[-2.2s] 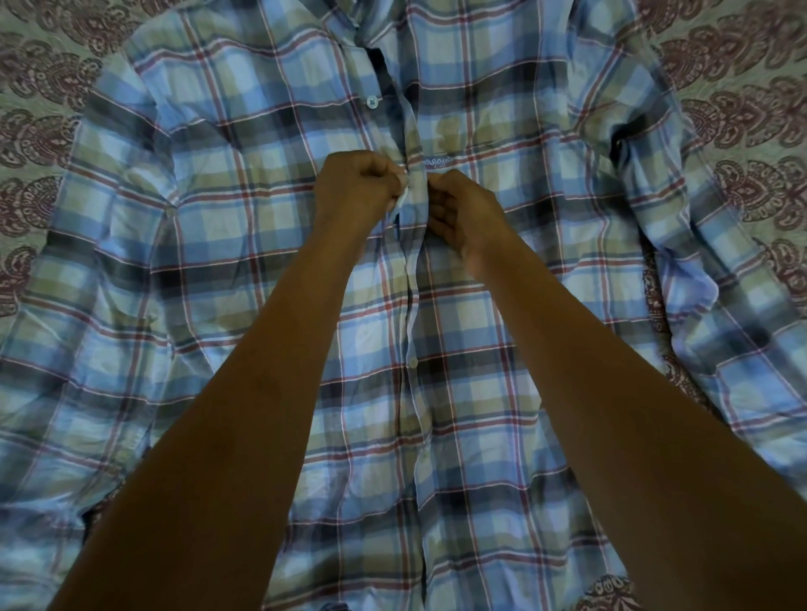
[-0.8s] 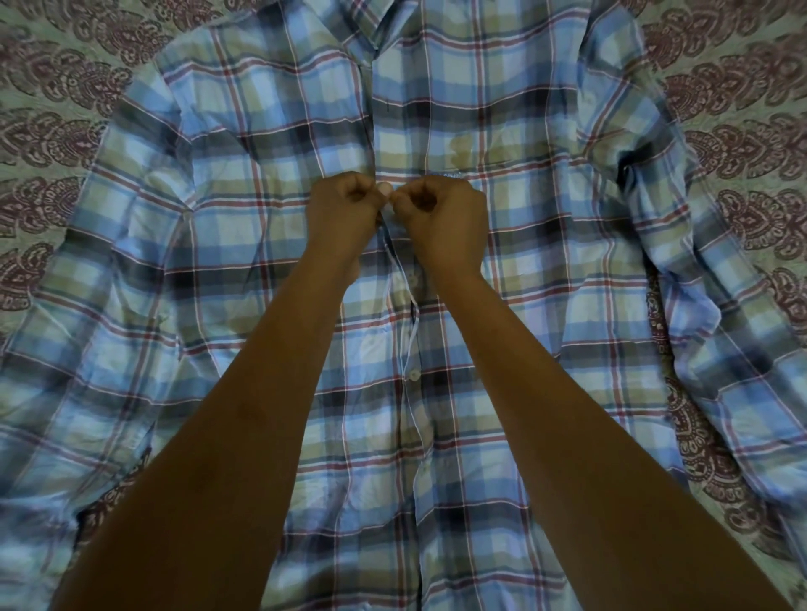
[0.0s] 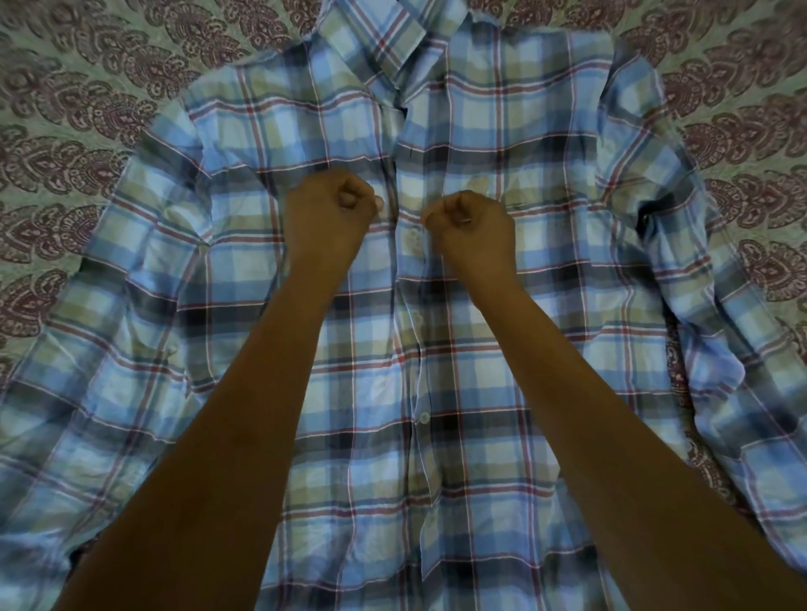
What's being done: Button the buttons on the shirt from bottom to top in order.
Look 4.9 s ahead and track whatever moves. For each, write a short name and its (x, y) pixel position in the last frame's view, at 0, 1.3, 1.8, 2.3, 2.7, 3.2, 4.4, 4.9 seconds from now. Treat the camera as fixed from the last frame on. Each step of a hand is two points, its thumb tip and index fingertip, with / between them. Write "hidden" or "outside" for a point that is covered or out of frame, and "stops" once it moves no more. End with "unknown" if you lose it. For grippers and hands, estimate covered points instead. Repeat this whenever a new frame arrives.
blue plaid shirt: (416, 372) (416, 360) (414, 365) (416, 367) (414, 365) (417, 365) (415, 367) (421, 311)
left hand: (375, 198)/(373, 202) (404, 128)/(398, 147) (392, 138)/(403, 149) (390, 150)/(404, 153) (409, 139)/(406, 149) (403, 143)/(400, 141) (397, 151)/(392, 147) (364, 47)/outside
right hand: (429, 210)/(430, 216) (426, 146)/(423, 141) (421, 148)/(415, 140) (418, 145)/(418, 145) (407, 149)/(414, 148) (409, 160)/(418, 150) (423, 159)/(420, 167) (407, 59)/outside

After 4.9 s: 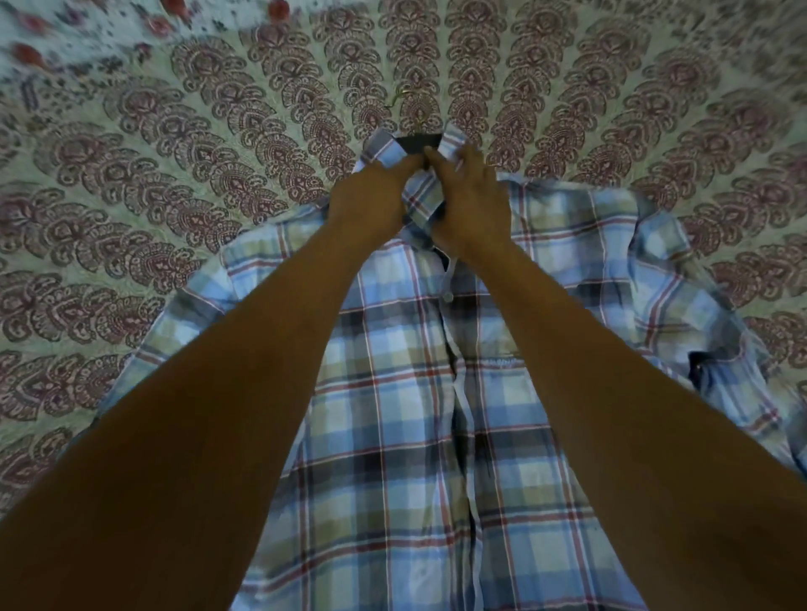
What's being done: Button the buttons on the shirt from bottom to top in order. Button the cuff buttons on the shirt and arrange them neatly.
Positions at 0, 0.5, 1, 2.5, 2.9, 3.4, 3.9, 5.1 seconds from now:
blue plaid shirt: (460, 466) (453, 456) (466, 579) outside outside outside outside outside
left hand: (396, 202)/(422, 155) (372, 183)/(373, 143) (412, 488)/(421, 460) outside outside outside outside outside
right hand: (436, 209)/(434, 151) (448, 185)/(444, 149) (554, 515)/(547, 454) outside outside outside outside outside

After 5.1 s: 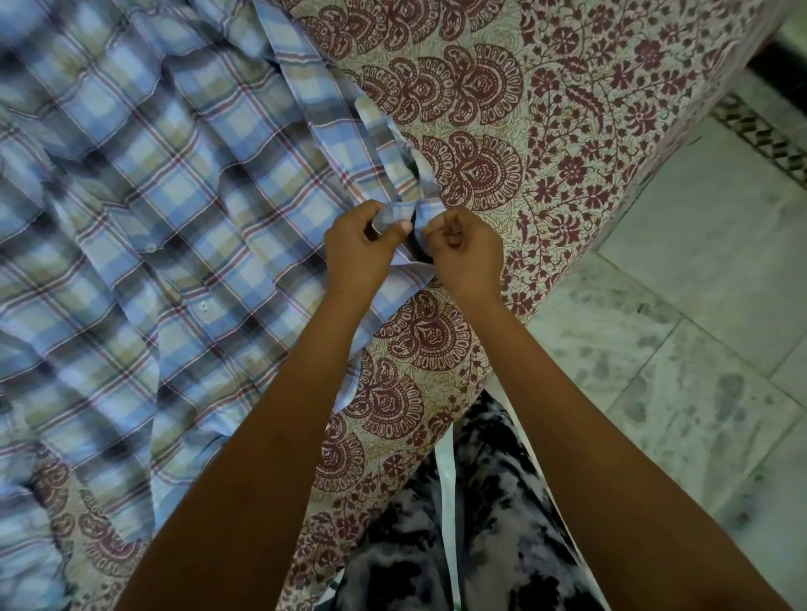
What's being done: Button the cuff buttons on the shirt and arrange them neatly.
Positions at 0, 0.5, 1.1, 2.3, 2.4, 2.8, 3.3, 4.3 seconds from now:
blue plaid shirt: (139, 233) (155, 228) (142, 232) (145, 236) (144, 237) (142, 238) (149, 236) (154, 236)
left hand: (407, 215)/(392, 227) (400, 220)/(405, 216) (387, 221)/(389, 207) (405, 210)/(395, 241) (397, 207)/(403, 229) (402, 224)/(404, 217) (413, 220)/(414, 217) (412, 212)/(420, 212)
right hand: (431, 231)/(432, 231) (425, 222)/(423, 220) (409, 220)/(409, 222) (418, 231)/(412, 226) (416, 232)/(410, 225) (412, 220)/(410, 229) (431, 225)/(437, 210) (421, 219)/(440, 197)

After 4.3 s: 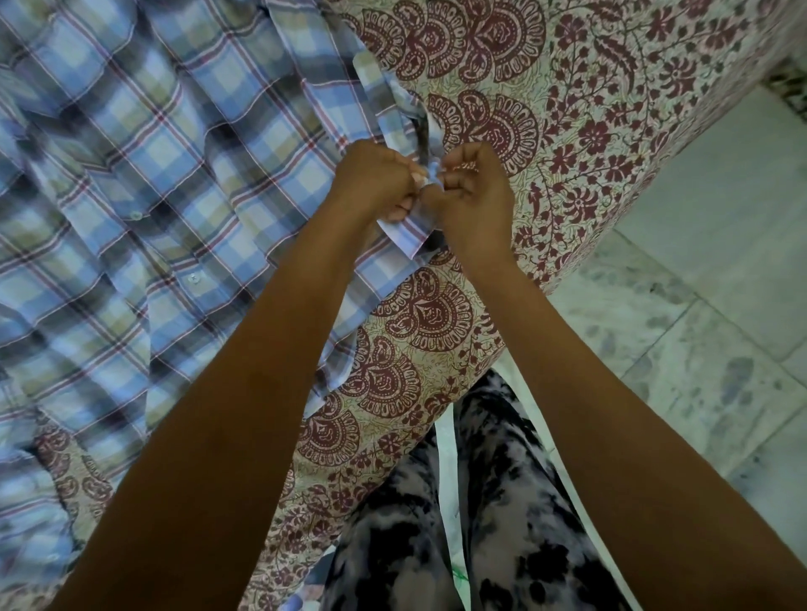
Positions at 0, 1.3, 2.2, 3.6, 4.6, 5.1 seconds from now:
blue plaid shirt: (129, 204) (126, 173) (85, 213) outside outside outside
left hand: (413, 182)/(421, 182) (489, 67)/(482, 45) (398, 251)/(361, 198) (69, 543)/(26, 530) outside outside
right hand: (423, 191)/(445, 166) (511, 140)/(500, 138) (494, 249)/(495, 192) (99, 548)/(91, 497) (76, 495)/(83, 492) (90, 483)/(82, 491)

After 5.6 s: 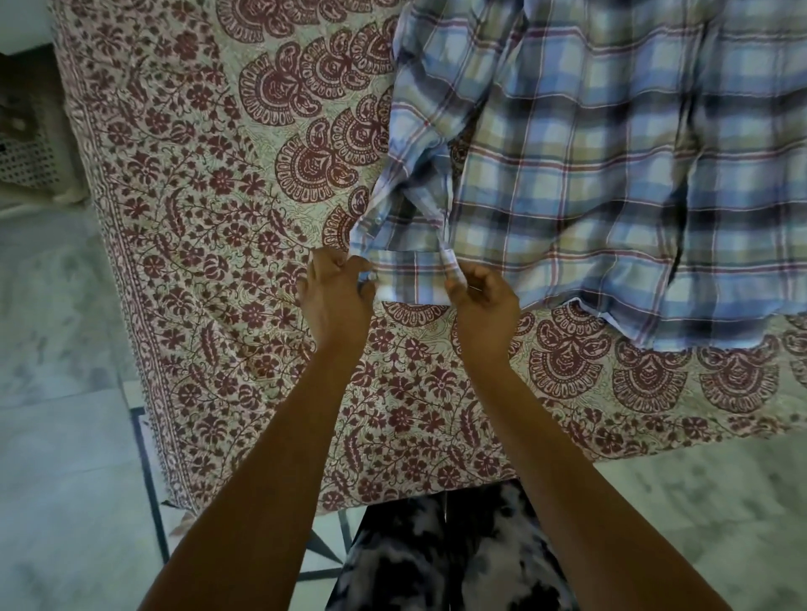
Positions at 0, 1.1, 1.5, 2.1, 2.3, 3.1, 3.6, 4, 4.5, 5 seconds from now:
blue plaid shirt: (687, 94) (684, 126) (688, 121) (677, 128) (678, 125) (676, 128) (676, 129) stops
left hand: (369, 283)/(365, 265) (413, 263)/(415, 259) (410, 259)/(412, 259) (402, 255)/(406, 253) (404, 252)/(408, 251) (390, 266)/(398, 255) (402, 259)/(410, 251) (404, 251)/(414, 245) (393, 252)/(399, 250) (390, 263)/(393, 264)
right hand: (453, 280)/(455, 272) (426, 268)/(424, 266) (424, 264)/(415, 261) (423, 265)/(413, 260) (426, 262)/(416, 257) (413, 255)/(410, 254) (424, 258)/(411, 247) (420, 254)/(414, 246) (411, 257)/(408, 256) (412, 280)/(406, 281)

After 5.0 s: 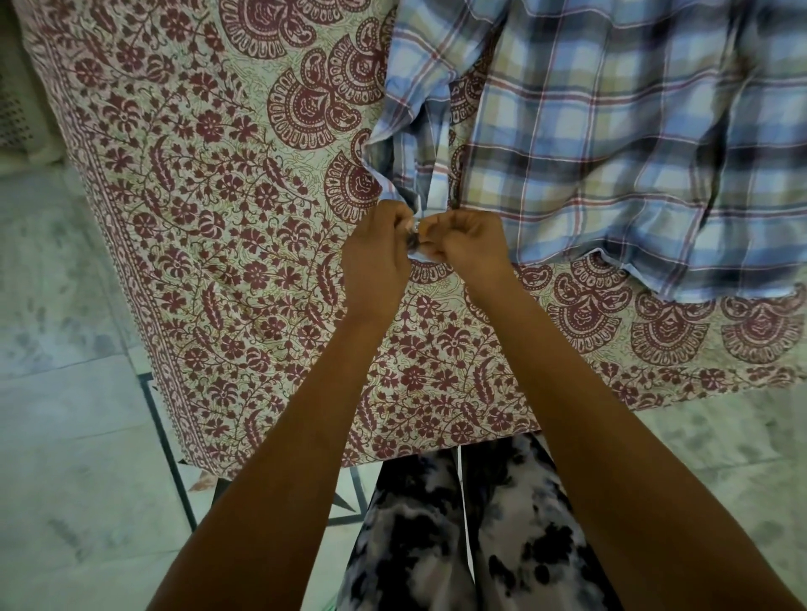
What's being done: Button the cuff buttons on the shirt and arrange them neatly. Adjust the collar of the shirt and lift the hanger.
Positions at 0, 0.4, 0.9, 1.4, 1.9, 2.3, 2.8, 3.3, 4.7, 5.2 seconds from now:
blue plaid shirt: (719, 60) (727, 56) (734, 5) (702, 28) (685, 41) (731, 7) (709, 2) (709, 2) (639, 21) outside
left hand: (401, 214)/(404, 214) (377, 201)/(375, 198) (389, 224)/(388, 210) (333, 234)/(309, 207) (319, 258)/(292, 243) (326, 254)/(322, 233) outside unknown
right hand: (424, 232)/(419, 233) (437, 232)/(430, 234) (394, 213)/(375, 222) (389, 257)/(397, 245) (370, 271)/(366, 276) (407, 249)/(408, 236) outside outside outside outside

